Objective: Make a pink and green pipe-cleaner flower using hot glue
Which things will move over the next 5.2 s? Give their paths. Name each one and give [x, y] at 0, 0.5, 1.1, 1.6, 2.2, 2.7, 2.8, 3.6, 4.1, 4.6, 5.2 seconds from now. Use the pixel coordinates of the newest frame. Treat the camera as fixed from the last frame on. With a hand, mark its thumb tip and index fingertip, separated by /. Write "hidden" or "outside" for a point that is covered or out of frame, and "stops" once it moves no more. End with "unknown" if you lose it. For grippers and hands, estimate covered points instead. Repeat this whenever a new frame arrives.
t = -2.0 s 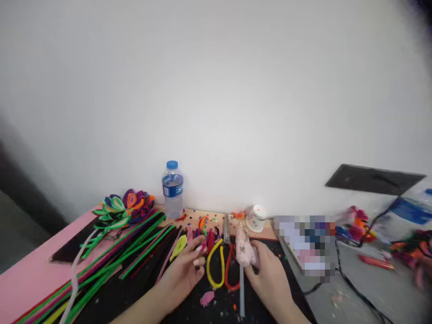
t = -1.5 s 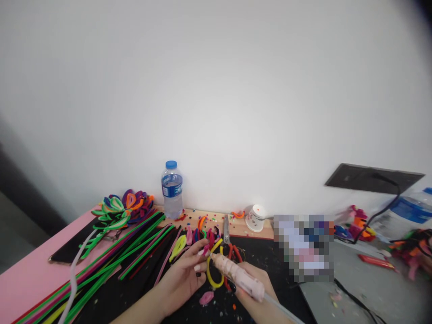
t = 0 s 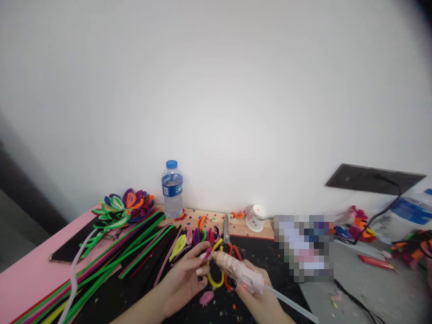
pale pink hot glue gun: [240, 272] [240, 271] [240, 271] [240, 273] [239, 274] [239, 273] [239, 273] [249, 247] [247, 249] [253, 253] [253, 253]
small magenta pipe-cleaner petal: [209, 255] [209, 254] [208, 253] [207, 253] [207, 252] [207, 253] [207, 253] [206, 250] [213, 258] [221, 274] [221, 274]
left hand: [205, 259]/[208, 245] [206, 258]/[208, 245] [205, 259]/[208, 245] [206, 257]/[208, 245] [205, 259]/[208, 245] [206, 257]/[208, 244] [205, 257]/[207, 244] [206, 252]/[206, 245] [214, 258]/[211, 253] [223, 275]/[220, 267] [224, 276]/[222, 268]
right hand: [235, 280]/[240, 287] [237, 279]/[238, 286] [237, 279]/[239, 287] [237, 282]/[242, 290] [239, 283]/[239, 287] [237, 282]/[240, 288] [237, 282]/[239, 288] [253, 254]/[254, 246] [255, 258]/[251, 248] [237, 283]/[233, 289] [234, 278]/[234, 292]

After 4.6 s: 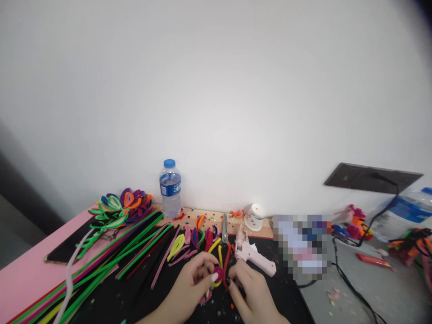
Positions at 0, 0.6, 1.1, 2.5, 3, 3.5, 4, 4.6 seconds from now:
left hand: [221, 275]/[218, 267] [222, 276]/[220, 268] [222, 276]/[221, 269] [222, 278]/[218, 279] stops

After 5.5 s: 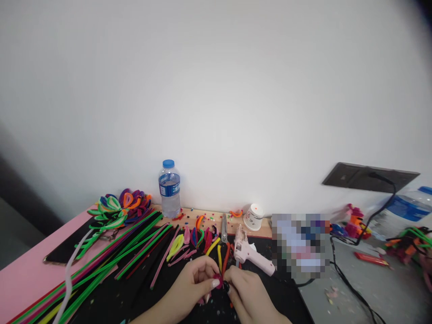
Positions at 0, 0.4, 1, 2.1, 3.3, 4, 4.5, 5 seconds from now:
left hand: [222, 281]/[215, 279] [222, 280]/[215, 277] [221, 279]/[216, 276] [220, 279]/[216, 254] [220, 279]/[215, 252] [219, 274]/[213, 249] [221, 276]/[215, 252] [220, 276]/[215, 252]

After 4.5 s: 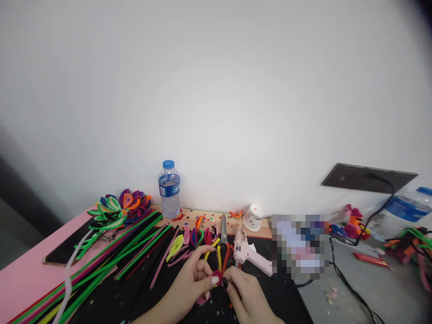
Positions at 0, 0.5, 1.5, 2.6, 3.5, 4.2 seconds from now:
right hand: [229, 282]/[225, 293] [227, 285]/[226, 297] [229, 283]/[223, 291] [229, 285]/[220, 284] [226, 281]/[219, 286] [227, 280]/[223, 290]

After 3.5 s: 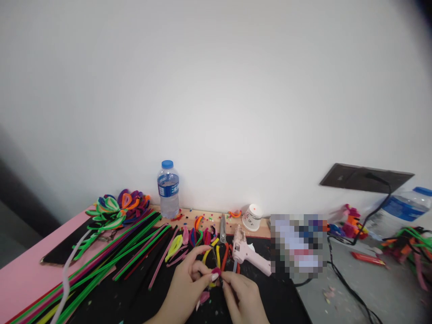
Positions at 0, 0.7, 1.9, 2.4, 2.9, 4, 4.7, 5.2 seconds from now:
small magenta pipe-cleaner petal: [217, 274] [218, 275] [215, 281] [216, 280] [216, 279] [216, 279] [216, 280] [214, 285]
left hand: [215, 272]/[209, 249] [216, 274]/[213, 250] [209, 258]/[205, 242] [202, 249]/[203, 254] [212, 260]/[199, 267] [204, 251]/[194, 269] [211, 265]/[216, 271] [214, 272]/[215, 274]
right hand: [225, 281]/[217, 286] [226, 280]/[222, 290] [226, 287]/[220, 298] [226, 286]/[220, 296] [227, 286]/[220, 294] [227, 286]/[220, 294] [227, 286]/[221, 295] [226, 291]/[219, 301]

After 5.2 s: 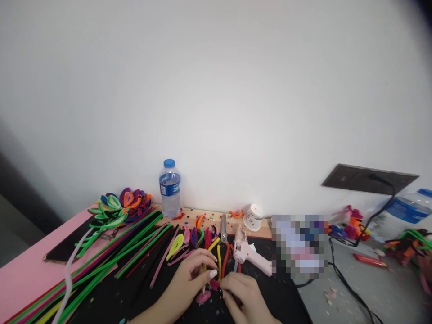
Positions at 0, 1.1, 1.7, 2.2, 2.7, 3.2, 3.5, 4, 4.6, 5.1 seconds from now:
left hand: [215, 271]/[216, 273] [216, 269]/[210, 284] [213, 265]/[206, 282] [198, 242]/[200, 253] [210, 254]/[200, 266] [212, 262]/[195, 264] [208, 253]/[198, 254] [205, 249]/[206, 249] [220, 282]/[220, 273] [220, 280]/[218, 282]
right hand: [226, 290]/[219, 300] [226, 290]/[219, 300] [224, 290]/[219, 302] [225, 291]/[219, 302] [226, 292]/[220, 301] [226, 292]/[219, 301] [226, 291]/[219, 300] [225, 289]/[220, 299] [225, 279]/[223, 291] [223, 282]/[223, 294]

